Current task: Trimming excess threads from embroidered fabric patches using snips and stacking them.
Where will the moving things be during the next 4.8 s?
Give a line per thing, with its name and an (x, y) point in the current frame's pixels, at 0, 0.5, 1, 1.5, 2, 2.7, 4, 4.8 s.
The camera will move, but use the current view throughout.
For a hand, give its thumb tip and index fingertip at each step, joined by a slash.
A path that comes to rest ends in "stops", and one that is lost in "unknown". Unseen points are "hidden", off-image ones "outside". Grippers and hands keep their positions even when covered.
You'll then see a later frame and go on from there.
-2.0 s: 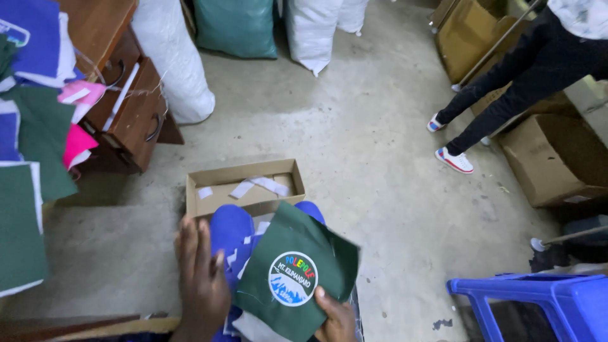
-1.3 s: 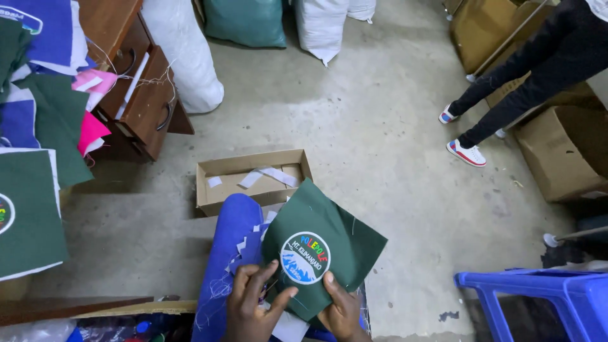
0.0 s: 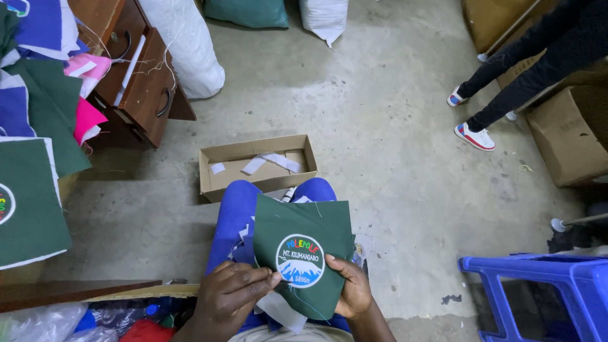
purple thread snips: hidden hidden (269, 280) (264, 287) (278, 289) (268, 297) (251, 297) (282, 269)
left hand: (269, 292)/(278, 277) (270, 295)/(277, 279) (271, 297)/(279, 283) (267, 301)/(277, 280) (269, 304)/(279, 282) (272, 307)/(281, 281) (274, 309)/(287, 294) (287, 281)/(287, 252)
right hand: (330, 259)/(307, 251) (327, 260)/(303, 250) (326, 262)/(304, 250) (333, 263)/(312, 252) (333, 266)/(315, 250) (332, 269)/(317, 247) (319, 276)/(311, 257) (327, 267)/(312, 252)

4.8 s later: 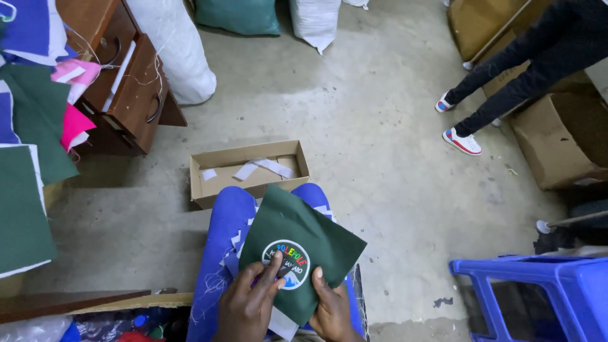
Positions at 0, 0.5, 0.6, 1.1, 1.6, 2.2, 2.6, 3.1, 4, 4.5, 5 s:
green embroidered fabric patch: (297, 255) (284, 279) (283, 282) (261, 317) (261, 317) (261, 317) (261, 317) (261, 317) (261, 317) hidden hidden
green embroidered fabric patch: (21, 209) (21, 209) (21, 209) (21, 209) outside (237, 237) (287, 250) (259, 246) (288, 232) (278, 253) (279, 260)
purple thread snips: (274, 275) (253, 280) (251, 281) (126, 266) outside (269, 254) (223, 245) (197, 271) (228, 270) (244, 272) (272, 279)
left hand: (278, 286)/(278, 258) (263, 273)/(255, 240) (265, 281)/(271, 255) (143, 224)/(127, 225) outside (283, 255)/(297, 255) (248, 247)/(233, 222) (224, 257)/(224, 248) (254, 266)/(251, 268) (245, 284)/(242, 248) (265, 292)/(273, 270)
right hand: (319, 272)/(304, 257) (311, 281)/(326, 256) (308, 282)/(332, 253) (304, 254)/(309, 238) (317, 255)/(324, 245) (307, 269)/(305, 249) (333, 264)/(322, 249) (315, 260)/(304, 241) (302, 270)/(301, 245) (302, 261)/(300, 248) (304, 265)/(293, 256)

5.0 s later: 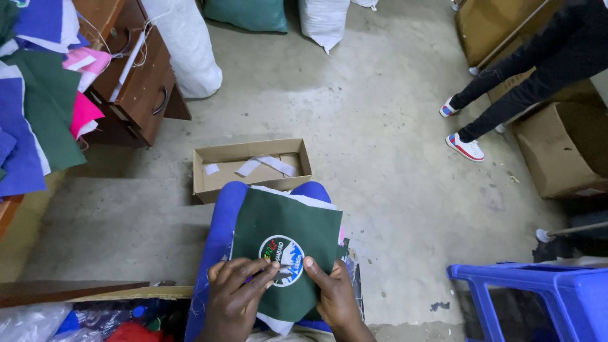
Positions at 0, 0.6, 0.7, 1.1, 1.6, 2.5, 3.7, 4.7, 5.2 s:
green embroidered fabric patch: (285, 255) (278, 257) (276, 266) (275, 268) (276, 268) (280, 265) (295, 262) (300, 257) (301, 257)
purple thread snips: (275, 275) (271, 279) (265, 273) (264, 265) (256, 267) (264, 263) (273, 282) (278, 279) (278, 279)
left hand: (268, 287)/(276, 266) (270, 288)/(272, 272) (269, 285)/(269, 267) (268, 277)/(266, 259) (270, 277)/(267, 259) (271, 275)/(267, 257) (285, 296)/(293, 274) stops
right hand: (307, 262)/(297, 253) (300, 268)/(290, 257) (298, 273)/(289, 259) (298, 276)/(292, 255) (297, 276)/(292, 255) (301, 275)/(291, 266) (317, 262)/(313, 261) stops

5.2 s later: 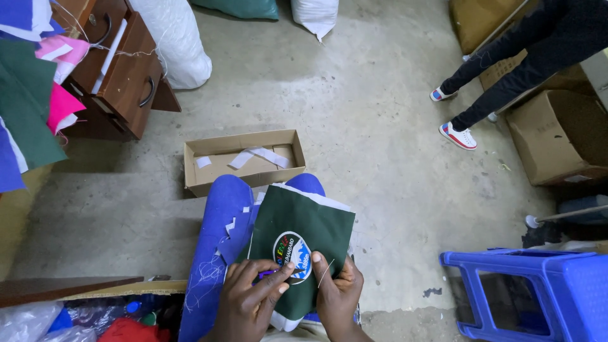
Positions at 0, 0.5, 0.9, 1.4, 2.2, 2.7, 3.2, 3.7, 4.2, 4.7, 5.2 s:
green embroidered fabric patch: (298, 252) (296, 257) (290, 263) (291, 261) (293, 260) (289, 261) (299, 248) (307, 237) stops
purple thread snips: (275, 273) (274, 279) (268, 275) (268, 277) (267, 279) (278, 267) (251, 263) (281, 269) stops
left hand: (283, 287)/(291, 267) (288, 292)/(296, 271) (280, 285)/(288, 266) (281, 288)/(288, 269) (282, 286)/(287, 268) (280, 281)/(282, 260) (262, 275)/(262, 253) (280, 287)/(280, 264) (281, 284)/(281, 266) stops
right hand: (316, 258)/(313, 256) (315, 257)/(312, 257) (313, 259)/(309, 257) (314, 258)/(311, 255) (313, 260)/(310, 256) (312, 260)/(300, 250) (312, 271)/(311, 247) (314, 263)/(314, 245) (310, 262)/(310, 241) stops

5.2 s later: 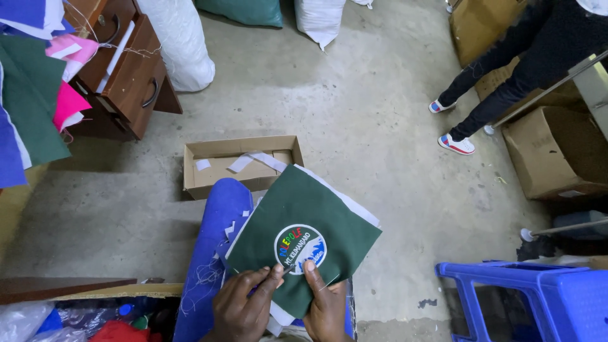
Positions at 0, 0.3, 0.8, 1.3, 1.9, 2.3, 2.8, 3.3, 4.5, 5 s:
green embroidered fabric patch: (303, 242) (308, 240) (316, 237) (309, 237) (310, 238) (307, 240) (311, 240) (319, 241) (306, 246) (302, 245)
purple thread snips: (282, 272) (283, 269) (283, 269) (282, 270) (282, 269) (284, 266) (283, 268) (284, 267) (276, 269) (269, 263)
left hand: (277, 283)/(277, 269) (279, 287)/(276, 268) (284, 288)/(280, 265) (284, 286)/(280, 265) (280, 284)/(274, 263) (279, 283)/(277, 264) (280, 287)/(275, 266) (282, 286)/(279, 264) (275, 284)/(277, 260) (267, 279)/(265, 257)
right hand: (308, 265)/(309, 246) (315, 265)/(317, 246) (313, 271)/(318, 250) (309, 271)/(307, 253) (313, 267)/(316, 248) (312, 271)/(312, 252) (316, 270)/(316, 250) (314, 278)/(318, 255) (314, 274)/(309, 252) (312, 273)/(307, 254)

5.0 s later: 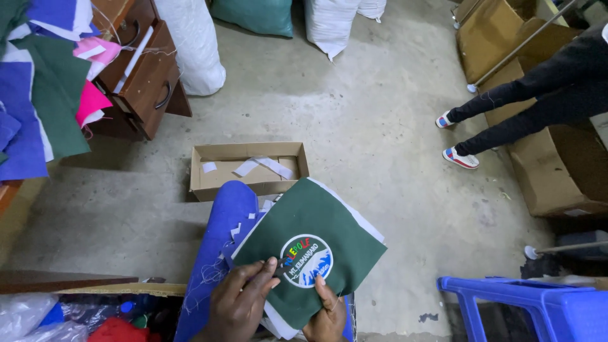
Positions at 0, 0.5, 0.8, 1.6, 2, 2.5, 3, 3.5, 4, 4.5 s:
green embroidered fabric patch: (309, 254) (306, 257) (305, 259) (301, 265) (300, 265) (301, 264) (302, 265) (301, 266) (307, 260) (309, 262)
purple thread snips: (277, 269) (278, 268) (279, 262) (269, 267) (270, 262) (254, 264) (253, 268) (272, 267) (266, 281) (269, 283)
left hand: (274, 285)/(274, 263) (274, 283)/(274, 260) (272, 278)/(277, 256) (261, 280)/(271, 258) (263, 276)/(269, 252) (267, 281)/(274, 258) (266, 276)/(268, 257) (273, 276)/(273, 262) (280, 294)/(282, 271) (283, 296)/(287, 271)
right hand: (318, 281)/(313, 262) (313, 286)/(311, 262) (314, 286)/(309, 262) (315, 284)/(305, 262) (313, 289)/(307, 262) (312, 288)/(309, 260) (308, 297)/(306, 266) (316, 284)/(310, 261) (327, 278)/(328, 258) (323, 280)/(326, 257)

